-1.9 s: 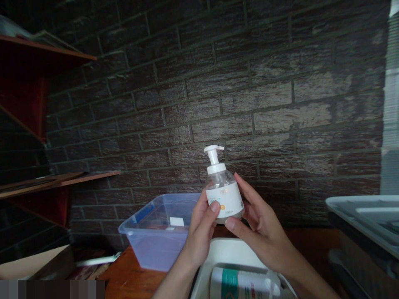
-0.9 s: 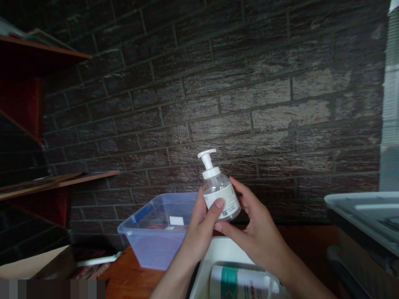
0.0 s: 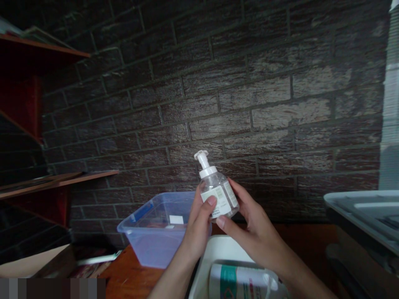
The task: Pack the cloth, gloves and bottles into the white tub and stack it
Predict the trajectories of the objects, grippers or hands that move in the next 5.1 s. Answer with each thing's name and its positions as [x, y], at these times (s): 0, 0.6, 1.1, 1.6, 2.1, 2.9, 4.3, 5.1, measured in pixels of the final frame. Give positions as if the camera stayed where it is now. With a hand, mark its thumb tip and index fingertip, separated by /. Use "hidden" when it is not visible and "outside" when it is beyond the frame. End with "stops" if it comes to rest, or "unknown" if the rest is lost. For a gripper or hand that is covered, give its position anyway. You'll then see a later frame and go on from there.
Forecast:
left hand: [215, 196]/[214, 181] [215, 196]/[211, 182] [221, 198]/[213, 182] [221, 198]/[214, 181] [220, 198]/[217, 182] [222, 196]/[220, 183] [223, 197]/[221, 183] [211, 187]/[226, 184]
right hand: [219, 220]/[226, 180] [217, 223]/[226, 182] [216, 227]/[221, 188] [218, 223]/[224, 183] [219, 220]/[223, 185] [219, 220]/[227, 183] [219, 220]/[230, 183] [238, 200]/[232, 187]

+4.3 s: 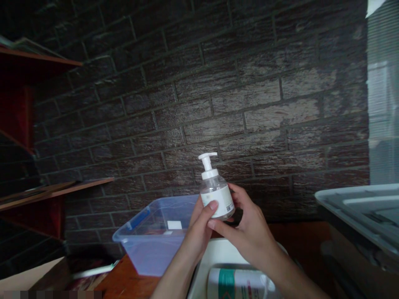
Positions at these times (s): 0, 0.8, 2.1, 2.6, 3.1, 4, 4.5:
clear foam pump bottle with white label: [216, 194] [211, 192] [224, 214] [224, 219] [221, 224] [229, 208] [224, 213]
left hand: [216, 200]/[216, 186] [205, 190]/[220, 187] [234, 226]/[223, 196] [232, 229]/[227, 196] [237, 244]/[234, 203] [234, 223]/[228, 193] [231, 243]/[230, 200]
right hand: [213, 223]/[224, 186] [232, 203]/[225, 189] [223, 226]/[215, 202] [222, 230]/[210, 207] [213, 239]/[204, 219] [221, 218]/[222, 195] [223, 212]/[221, 194]

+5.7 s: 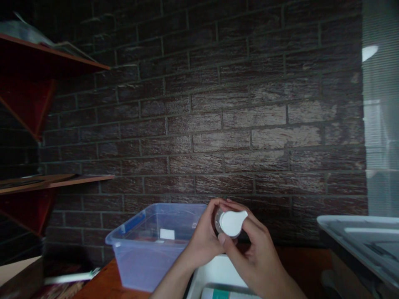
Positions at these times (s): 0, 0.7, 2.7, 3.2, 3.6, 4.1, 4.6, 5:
clear foam pump bottle with white label: [229, 223] [226, 231] outside outside outside outside stops
left hand: [239, 245]/[229, 206] [214, 239]/[234, 220] outside outside outside outside outside outside
right hand: [229, 240]/[220, 214] [225, 234]/[228, 199] outside outside outside outside outside outside

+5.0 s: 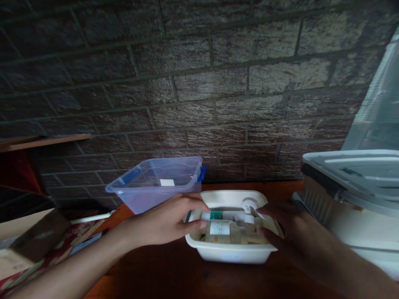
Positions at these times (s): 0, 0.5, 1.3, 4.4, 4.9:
left hand: [207, 224]/[213, 219] [196, 216]/[198, 200] [193, 227]/[195, 204] [186, 199]/[193, 196] [196, 203]/[197, 205]
right hand: [265, 227]/[255, 213] [265, 219]/[265, 198] [276, 231]/[274, 207] [264, 200]/[264, 207] [263, 202]/[267, 209]

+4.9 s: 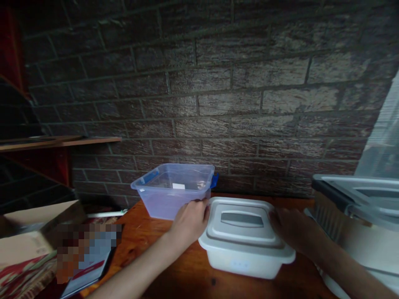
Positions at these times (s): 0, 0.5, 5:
white plastic tub: [244, 261] [244, 261] [398, 166]
white tub lid with grey handle: [244, 223] [241, 224] [389, 125]
left hand: [210, 207]/[210, 209] [214, 211]/[209, 221] outside/[396, 139]
right hand: [274, 214]/[278, 223] [274, 214]/[276, 206] outside

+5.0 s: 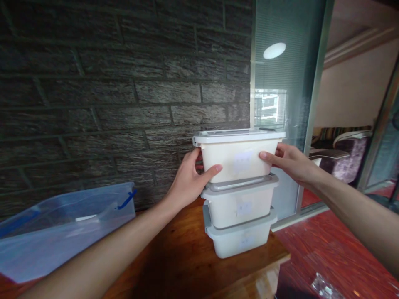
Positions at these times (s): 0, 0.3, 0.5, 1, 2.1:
white plastic tub: [238, 160] [238, 166] [238, 167] [243, 168] [251, 166]
white tub lid with grey handle: [239, 135] [238, 143] [237, 143] [242, 142] [249, 140]
left hand: [220, 167]/[212, 148] [223, 173]/[214, 157] [221, 176]/[213, 159] [232, 197]/[214, 161] [226, 251]/[209, 218]
right hand: [262, 154]/[258, 154] [263, 160]/[261, 164] [262, 162]/[263, 163] [260, 166]/[258, 159] [267, 235]/[259, 215]

